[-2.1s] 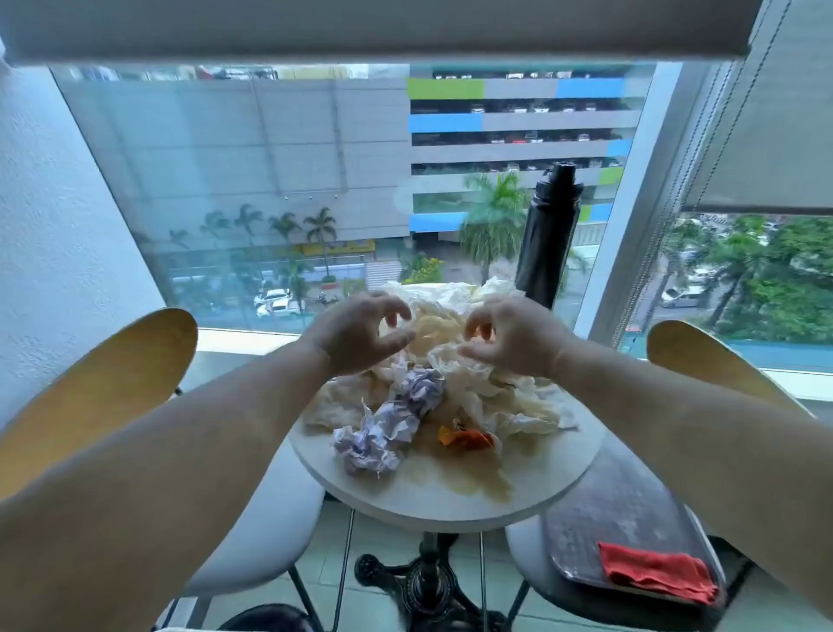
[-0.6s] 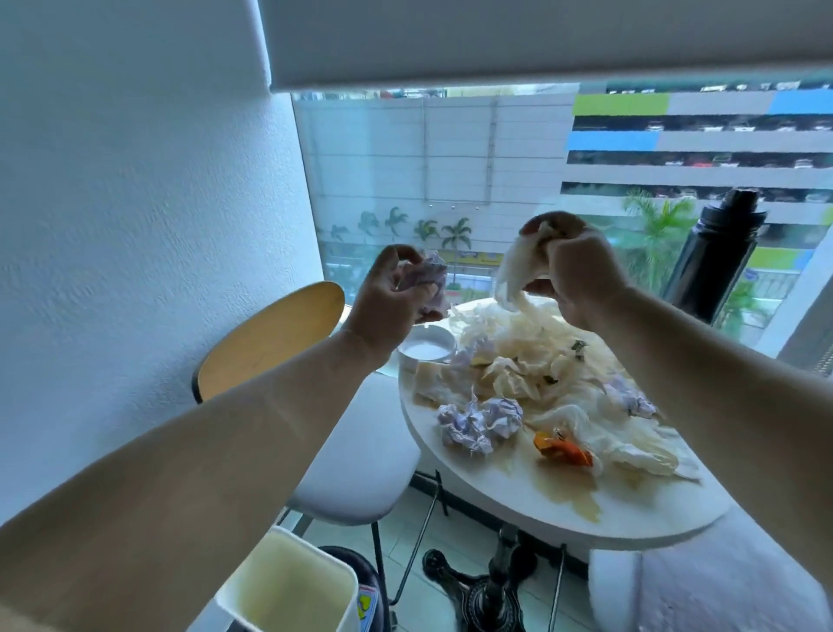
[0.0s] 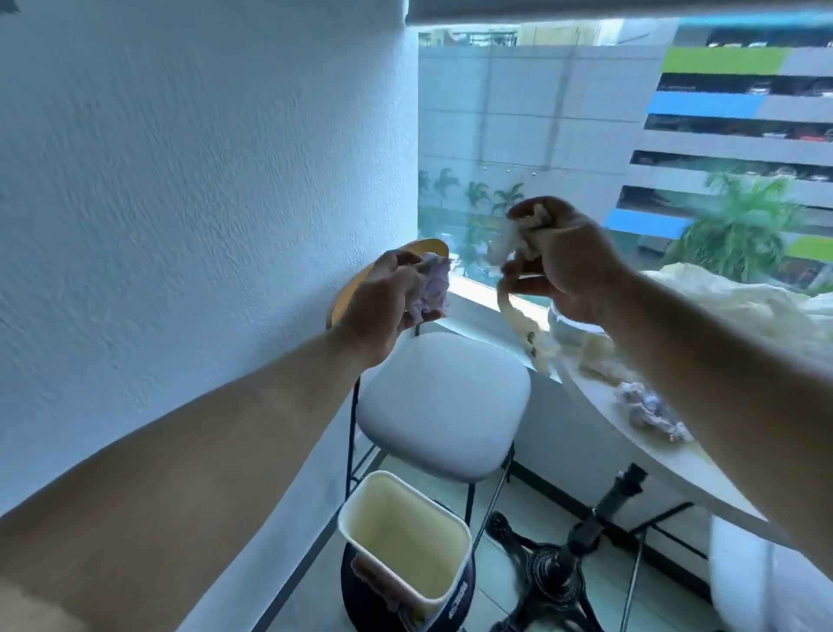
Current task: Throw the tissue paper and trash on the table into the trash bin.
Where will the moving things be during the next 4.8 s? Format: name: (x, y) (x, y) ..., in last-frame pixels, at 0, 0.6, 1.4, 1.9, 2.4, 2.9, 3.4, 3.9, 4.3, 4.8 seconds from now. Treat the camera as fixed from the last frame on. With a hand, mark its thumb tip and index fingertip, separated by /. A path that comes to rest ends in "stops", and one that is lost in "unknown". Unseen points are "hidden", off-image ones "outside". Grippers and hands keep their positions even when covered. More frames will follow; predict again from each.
small crumpled paper ball: (428, 285) (382, 452) (389, 530) stops
stained tissue strip: (518, 267) (420, 460) (423, 568) stops
long white tissue: hidden hidden hidden hidden hidden hidden (718, 278) (703, 278) (733, 258) (759, 258)
small stained tissue wad: hidden hidden hidden hidden hidden hidden hidden (828, 274) outside outside
left hand: (419, 289)/(429, 269) (386, 469)/(370, 453) (367, 504)/(373, 510) (388, 383)/(393, 399) (523, 273)/(529, 288) (719, 248)/(724, 263) (684, 291)/(706, 274) (673, 278)/(683, 287) (687, 237)/(707, 231) (724, 223)/(703, 211)
right hand: (525, 245)/(510, 222) (430, 463)/(427, 439) (441, 522)/(428, 526) (461, 400)/(451, 386) (616, 299)/(611, 269) outside (767, 297)/(778, 275) outside outside outside/(832, 266)

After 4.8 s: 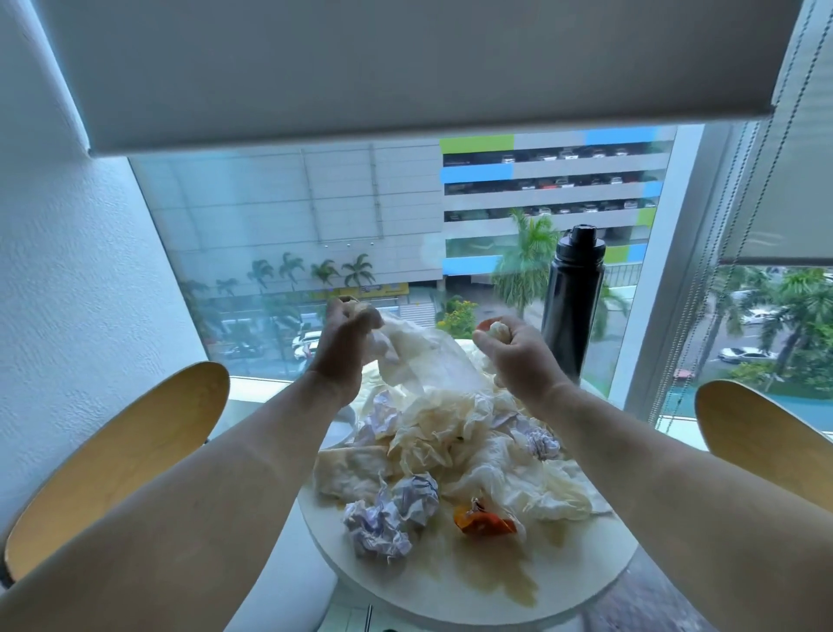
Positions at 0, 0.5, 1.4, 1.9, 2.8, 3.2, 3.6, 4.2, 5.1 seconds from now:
long white tissue: (410, 349) (358, 351) outside outside outside outside hidden hidden hidden
small stained tissue wad: (500, 332) (419, 375) (154, 581) outside hidden hidden hidden hidden hidden
crumpled white tissue: hidden hidden hidden hidden hidden hidden hidden (441, 376) (436, 326)
large crumpled white tissue: hidden hidden hidden hidden hidden hidden hidden (486, 385) (506, 367)
left hand: (379, 324)/(365, 314) (337, 356)/(319, 332) outside outside outside (57, 587)/(73, 601) (184, 428)/(198, 445) (422, 347)/(420, 353) (425, 324)/(427, 341)
right hand: (479, 334)/(479, 333) (392, 387)/(401, 393) (164, 582)/(168, 550) outside outside (196, 572)/(182, 592) (294, 423)/(281, 443) (510, 349)/(501, 358) (536, 338)/(531, 341)

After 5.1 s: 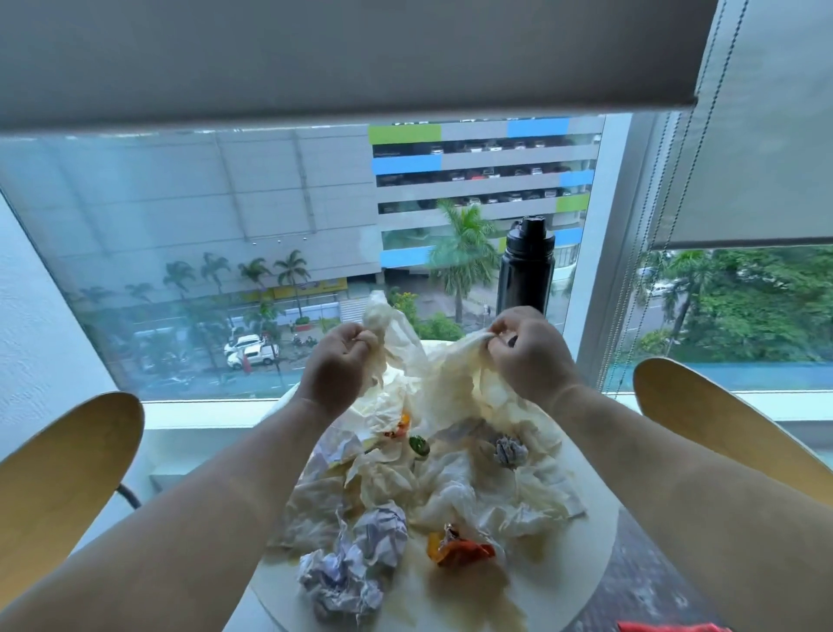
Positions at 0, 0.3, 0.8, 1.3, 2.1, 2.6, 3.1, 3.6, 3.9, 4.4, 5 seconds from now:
crumpled white tissue: (388, 334) (373, 344) (378, 364) (335, 365) (34, 533) outside outside hidden hidden hidden hidden
large crumpled white tissue: (466, 371) (475, 346) (482, 328) (465, 334) (168, 486) outside outside hidden hidden hidden hidden
left hand: (375, 332)/(379, 350) (359, 350)/(369, 339) (384, 369)/(380, 368) (336, 375)/(343, 357) (38, 546)/(12, 513) outside outside outside outside outside (257, 405)/(276, 419)
right hand: (495, 337)/(490, 341) (516, 307)/(512, 307) (505, 317)/(485, 284) (479, 288)/(474, 295) (177, 476)/(131, 455) outside outside outside outside (146, 571)/(130, 558) (418, 415)/(407, 394)

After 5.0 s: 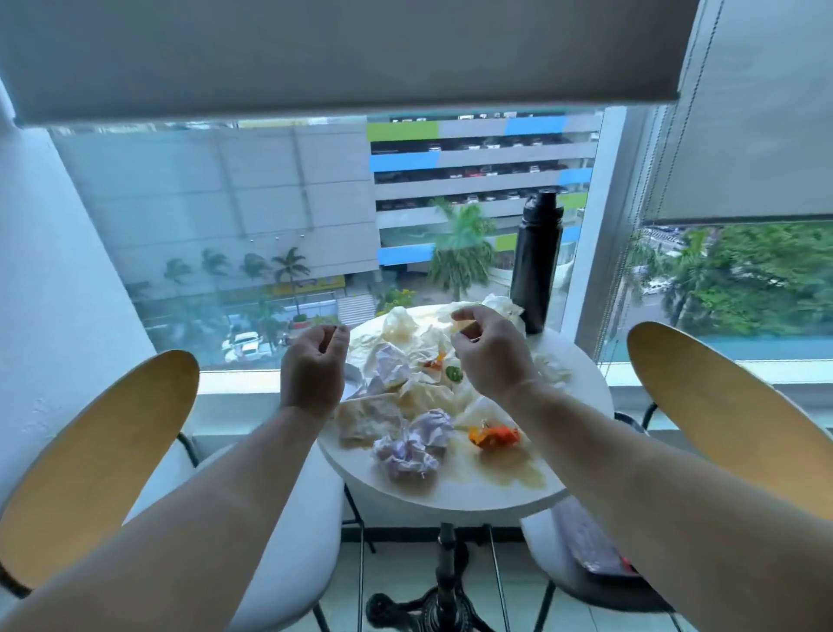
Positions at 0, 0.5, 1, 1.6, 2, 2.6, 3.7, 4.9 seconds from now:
tissue with orange scrap: (431, 358) (431, 358) (447, 343) (420, 305) (390, 298) (139, 421) outside outside
small white bottle with green top: (453, 374) (453, 374) (465, 365) (484, 278) (459, 280) (234, 375) outside outside
left hand: (341, 326)/(351, 340) (437, 344)/(451, 330) (431, 361)/(450, 329) (412, 313)/(420, 307) (378, 313)/(377, 298) (157, 425)/(119, 403) outside (147, 496)/(166, 496)
right hand: (462, 335)/(453, 321) (474, 340)/(456, 334) (490, 349)/(461, 333) (477, 281)/(486, 278) (450, 287)/(461, 279) (244, 382)/(257, 367) outside (252, 461)/(256, 456)

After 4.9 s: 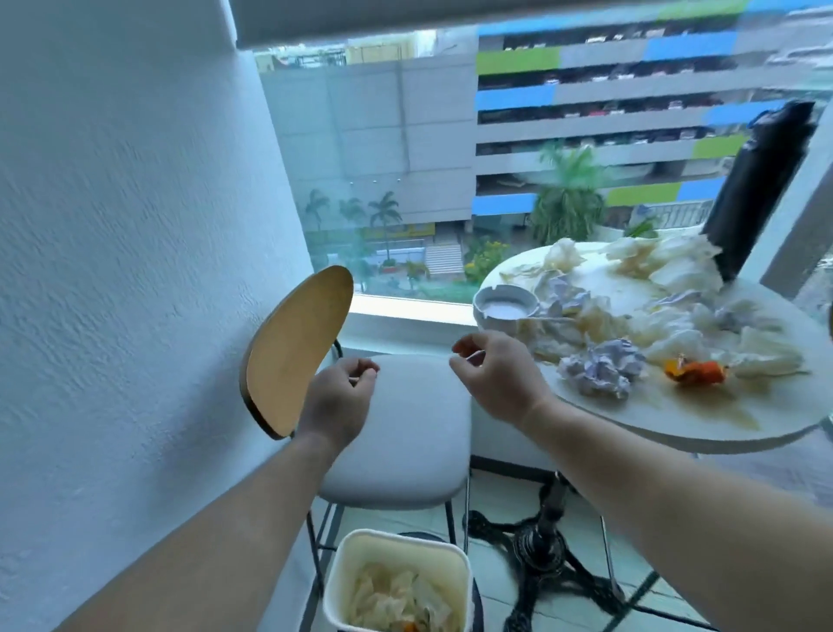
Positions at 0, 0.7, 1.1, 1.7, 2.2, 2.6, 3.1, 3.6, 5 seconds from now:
small crumpled stained tissue: (562, 255) (562, 255) (562, 255) (562, 255) (571, 254) (563, 262) (588, 230) (581, 233) (366, 487)
large stained tissue sheet: (670, 261) (670, 261) (678, 252) (698, 241) (710, 220) (676, 238) (689, 218) (669, 222) (398, 487)
left hand: (367, 371)/(380, 373) (565, 254)/(572, 256) (630, 253)/(645, 242) (626, 258)/(632, 262) (572, 232)/(582, 231) (554, 253)/(562, 255) (577, 217)/(584, 212) (574, 234)/(577, 224) (349, 511)/(358, 496)
right hand: (455, 356)/(454, 353) (692, 254)/(686, 250) (707, 249)/(704, 236) (723, 213)/(713, 220) (735, 185)/(722, 180) (696, 220)/(688, 227) (696, 211)/(698, 194) (662, 221)/(656, 211) (412, 482)/(398, 462)

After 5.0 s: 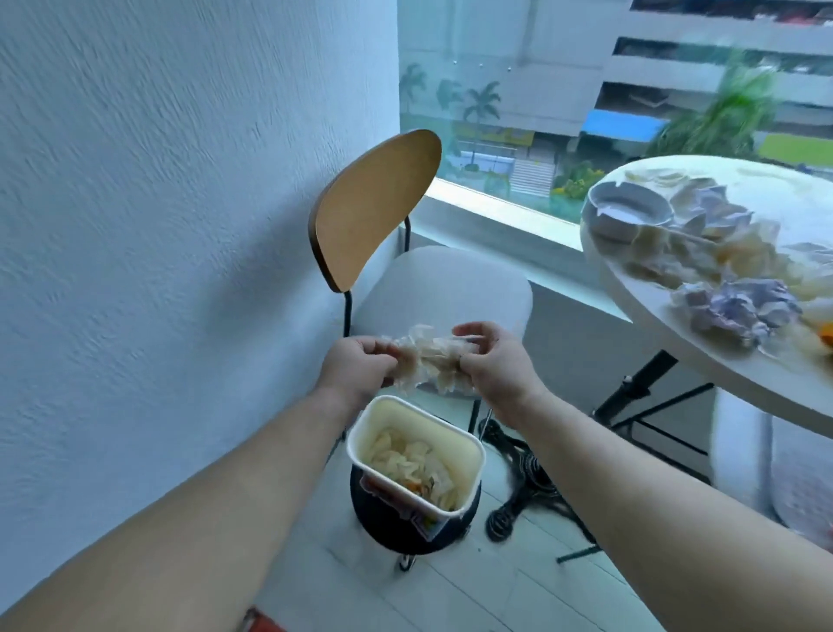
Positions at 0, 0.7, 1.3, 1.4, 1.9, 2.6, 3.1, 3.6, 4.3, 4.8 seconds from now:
large stained tissue sheet: (446, 362) (418, 463) (418, 463) (418, 463) hidden hidden hidden hidden hidden hidden
large crumpled white paper: (735, 309) (735, 309) (735, 309) (735, 309) (735, 309) (735, 309) (745, 312) (774, 262) (689, 194) (451, 255)
orange wrapper: (825, 334) (825, 334) (825, 334) (825, 334) (825, 334) (825, 334) outside outside outside (538, 267)
left hand: (391, 371)/(403, 361) (389, 451)/(396, 432) (365, 365)/(369, 361) (368, 342)/(372, 333) (524, 255)/(530, 239) (827, 262)/outside (754, 314)/(823, 307) (800, 258)/outside (692, 189)/(728, 160) (443, 260)/(437, 235)
right hand: (460, 364)/(451, 340) (451, 441)/(448, 438) (456, 382)/(445, 381) (468, 361)/(456, 357) (680, 286)/(669, 275) outside outside/(832, 303) outside outside (546, 265)/(557, 266)

